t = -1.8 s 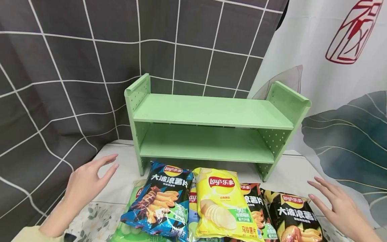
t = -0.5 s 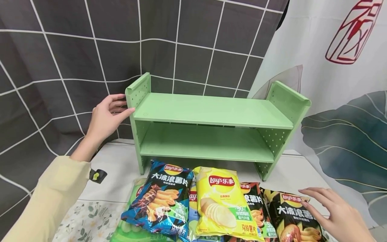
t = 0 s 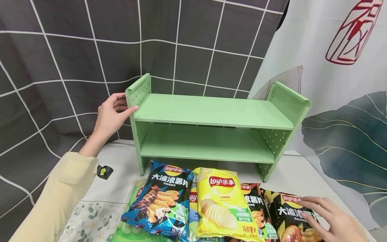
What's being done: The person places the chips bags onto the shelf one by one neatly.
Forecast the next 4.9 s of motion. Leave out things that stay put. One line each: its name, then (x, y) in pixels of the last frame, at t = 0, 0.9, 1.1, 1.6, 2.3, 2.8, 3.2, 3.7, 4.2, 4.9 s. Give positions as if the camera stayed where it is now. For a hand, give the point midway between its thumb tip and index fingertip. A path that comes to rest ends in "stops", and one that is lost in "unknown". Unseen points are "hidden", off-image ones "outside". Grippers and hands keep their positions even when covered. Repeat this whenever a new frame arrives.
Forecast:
right hand: (303, 213) (296, 236) (296, 241) outside outside outside outside outside outside (306, 237)

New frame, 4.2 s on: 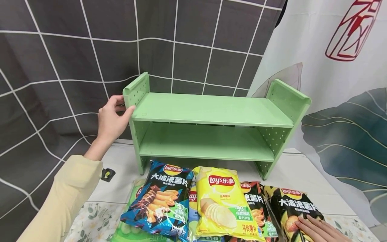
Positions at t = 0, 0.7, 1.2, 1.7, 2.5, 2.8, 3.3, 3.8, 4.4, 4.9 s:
black and yellow Lay's chips bag: (296, 214) (298, 216) (299, 212) (297, 208) (290, 197) (285, 193) (280, 187) (274, 180) (268, 167) (248, 156)
right hand: (298, 241) (307, 236) (314, 228) (312, 233) (311, 219) (307, 216) (310, 209) (304, 200) (302, 182) (275, 167)

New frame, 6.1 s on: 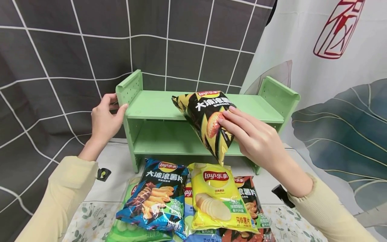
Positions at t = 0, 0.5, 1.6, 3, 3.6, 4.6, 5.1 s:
black and yellow Lay's chips bag: (209, 119) (195, 110) (178, 100) (175, 105) (170, 102) (165, 99) (160, 97)
right hand: (229, 123) (213, 111) (188, 97) (176, 112) (174, 113) (176, 108) (173, 106)

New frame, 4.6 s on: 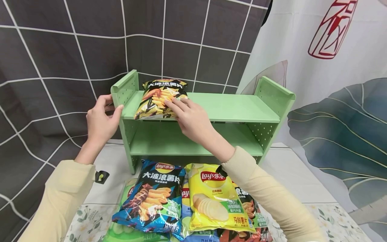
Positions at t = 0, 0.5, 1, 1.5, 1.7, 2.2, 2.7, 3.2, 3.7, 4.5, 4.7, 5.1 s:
black and yellow Lay's chips bag: (161, 99) (156, 98) stops
right hand: (173, 108) (169, 107) (167, 106) (165, 109) (167, 110) (178, 116) (190, 129) (202, 144) (211, 163) (216, 194) (216, 202) (216, 214)

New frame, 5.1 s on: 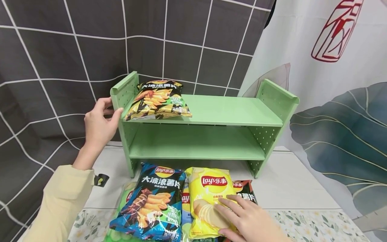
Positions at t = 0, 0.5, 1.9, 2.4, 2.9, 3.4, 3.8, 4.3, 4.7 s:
yellow Lay's chips bag: (216, 202) (216, 202) (215, 202) (216, 202) (215, 199) (216, 194) (218, 190) (220, 188) (223, 189)
right hand: (217, 220) (215, 225) (215, 227) (216, 225) (216, 216) (224, 206) (226, 200) (232, 196) (235, 196)

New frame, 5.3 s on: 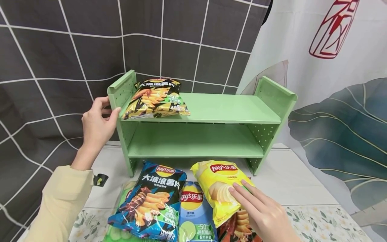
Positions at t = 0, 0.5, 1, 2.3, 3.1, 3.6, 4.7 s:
yellow Lay's chips bag: (226, 189) (232, 189) (240, 184) hidden (241, 139) (232, 132) (225, 123)
right hand: (242, 199) (253, 202) (262, 200) unknown

